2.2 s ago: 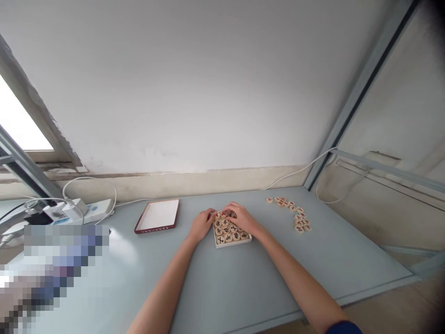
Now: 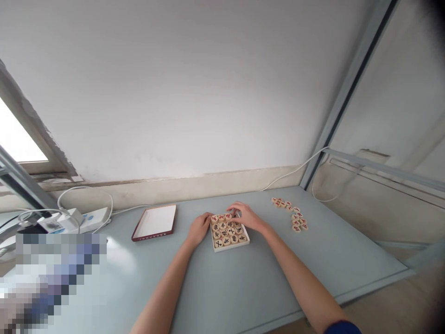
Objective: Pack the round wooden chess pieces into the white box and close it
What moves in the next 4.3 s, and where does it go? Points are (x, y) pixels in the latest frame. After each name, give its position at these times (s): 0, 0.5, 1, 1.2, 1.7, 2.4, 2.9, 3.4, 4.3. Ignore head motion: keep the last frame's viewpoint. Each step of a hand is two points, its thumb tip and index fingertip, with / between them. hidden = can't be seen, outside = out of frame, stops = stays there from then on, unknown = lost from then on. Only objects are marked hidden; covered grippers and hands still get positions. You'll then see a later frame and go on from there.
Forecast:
round wooden chess piece: (275, 199) (270, 200) (262, 202) (239, 208) (234, 212) stops
round wooden chess piece: (278, 203) (278, 203) (278, 203) (278, 203) (278, 203) (249, 202) (215, 216) stops
round wooden chess piece: hidden hidden hidden (280, 200) (280, 200) (280, 200) (280, 200) (269, 203) (223, 217)
left hand: (211, 216)/(216, 219) (210, 217)/(212, 215) (210, 217)/(209, 222) (211, 217)/(209, 226) (209, 215)/(209, 225) (212, 220)/(209, 231) (215, 215)/(211, 229) (216, 217)/(212, 229) (211, 215)/(212, 226)
right hand: (231, 219)/(227, 211) (271, 204)/(265, 202) (261, 203)/(259, 202) (242, 212)/(239, 206) (253, 205)/(250, 201) (251, 204)/(250, 202) (225, 214)/(219, 209) (268, 205)/(268, 201) (224, 218)/(222, 215)

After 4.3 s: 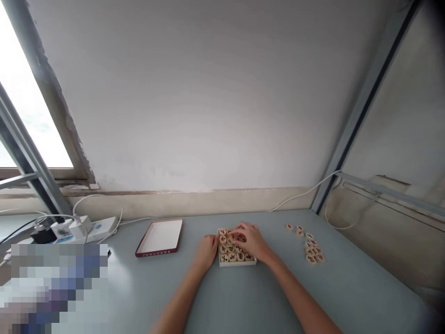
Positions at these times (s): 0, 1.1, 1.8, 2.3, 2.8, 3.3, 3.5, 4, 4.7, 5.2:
round wooden chess piece: (289, 226) (275, 226) (238, 238) (239, 239) (239, 239) (239, 239) (239, 239) (239, 239) hidden hidden
round wooden chess piece: (300, 228) (300, 228) (300, 228) (300, 228) (277, 226) (249, 232) (247, 237) stops
round wooden chess piece: (300, 233) (300, 233) (300, 233) (300, 233) (300, 233) (300, 233) (300, 233) (278, 233) (225, 247) (224, 248)
round wooden chess piece: hidden hidden (310, 237) (310, 237) (310, 237) (310, 237) (310, 237) (310, 237) (310, 237) (287, 233)
right hand: (233, 239)/(230, 235) (273, 227)/(270, 225) (240, 243)/(234, 236) (261, 224)/(259, 222) (278, 228)/(272, 225) (251, 239)/(248, 232) (247, 242)/(244, 236) (276, 232)/(278, 231) (227, 253)/(220, 246) (292, 223)/(293, 220)

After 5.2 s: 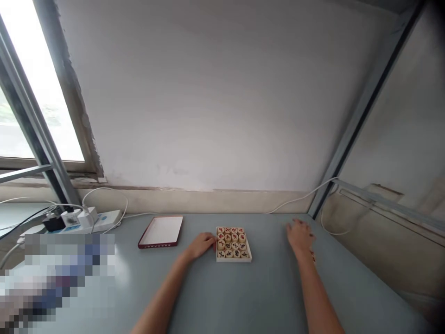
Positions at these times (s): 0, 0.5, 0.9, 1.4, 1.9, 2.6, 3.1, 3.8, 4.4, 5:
round wooden chess piece: (283, 234) (266, 230) (252, 227) (233, 236) (231, 240) (231, 240) (231, 240) hidden hidden hidden
round wooden chess piece: hidden hidden hidden (270, 241) (270, 241) (243, 237) (242, 240) (239, 238) hidden hidden
round wooden chess piece: hidden (296, 248) (296, 248) (296, 248) (296, 248) (296, 248) (296, 248) (288, 242) (245, 237) (245, 237)
right hand: (288, 225)/(290, 222) (267, 232)/(265, 229) (253, 232)/(250, 226) (236, 243)/(233, 237) (238, 238)/(240, 237) (242, 238)/(242, 234) (243, 238)/(242, 231) (288, 240)/(291, 242) (247, 239)/(249, 236) (249, 238)/(249, 233)

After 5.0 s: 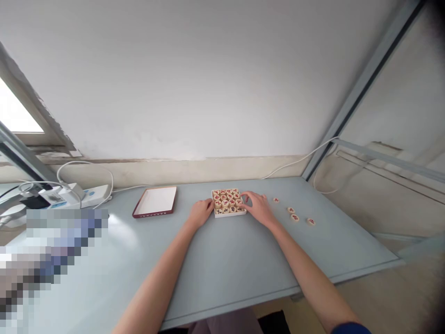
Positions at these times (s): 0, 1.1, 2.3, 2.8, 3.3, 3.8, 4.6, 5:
round wooden chess piece: (276, 200) (220, 208) stops
round wooden chess piece: (291, 211) (291, 211) (280, 209) (232, 206) (227, 208) stops
round wooden chess piece: (295, 218) (295, 218) (295, 218) (295, 218) (295, 218) (275, 220) (251, 218) (233, 208)
right hand: (242, 202)/(243, 197) (224, 214)/(218, 208) (278, 206)/(283, 206) (234, 208)/(232, 203) (231, 210)/(227, 206) (268, 215)/(274, 216) (250, 215)/(249, 212) (235, 205)/(235, 196)

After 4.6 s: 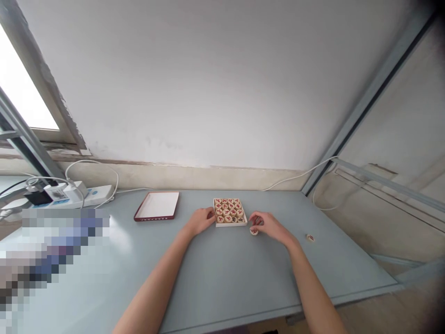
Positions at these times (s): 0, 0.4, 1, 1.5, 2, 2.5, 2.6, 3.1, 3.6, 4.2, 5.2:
round wooden chess piece: (254, 230) (237, 219) (235, 219) (235, 219) (235, 219) (235, 219) (235, 219) (235, 219) (235, 219) (235, 219) hidden
round wooden chess piece: (311, 238) (311, 238) (311, 238) (303, 232) (304, 236) (246, 220) (244, 217) (242, 217) (242, 218) (242, 218) hidden
left hand: (217, 216)/(214, 219) (218, 215)/(214, 220) (217, 216)/(214, 219) (217, 215)/(214, 219) (217, 215)/(214, 219) (216, 220)/(211, 224) (216, 220)/(211, 224) (216, 220)/(212, 223) (218, 218)/(213, 223) (217, 218)/(213, 223) (180, 204)/(179, 201)
right hand: (251, 227)/(250, 223) (237, 215)/(236, 207) (241, 217)/(235, 213) (303, 234)/(299, 231) (303, 235)/(302, 236) (246, 221)/(242, 216) (245, 221)/(242, 215) (246, 219)/(243, 213) (245, 220)/(243, 216) (244, 220)/(240, 211) (250, 221)/(249, 223)

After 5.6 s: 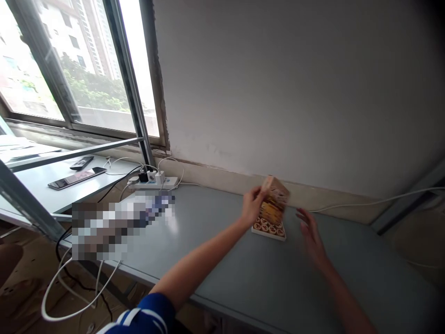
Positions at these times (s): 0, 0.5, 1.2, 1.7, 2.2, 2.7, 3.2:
red box lid with white inside: (274, 199) (268, 221) (266, 222) (264, 222) (267, 217) (260, 195) (212, 199)
left hand: (266, 189)/(269, 191) (254, 211)/(252, 203) (257, 213)/(256, 204) (244, 201)/(236, 197) (261, 209)/(253, 196) (257, 206)/(270, 201) (229, 211)/(236, 204)
right hand: (302, 223)/(300, 209) (279, 222)/(281, 213) (275, 223)/(275, 213) (275, 223)/(277, 213) (278, 223)/(280, 210) (280, 228)/(284, 212) (274, 230)/(269, 216)

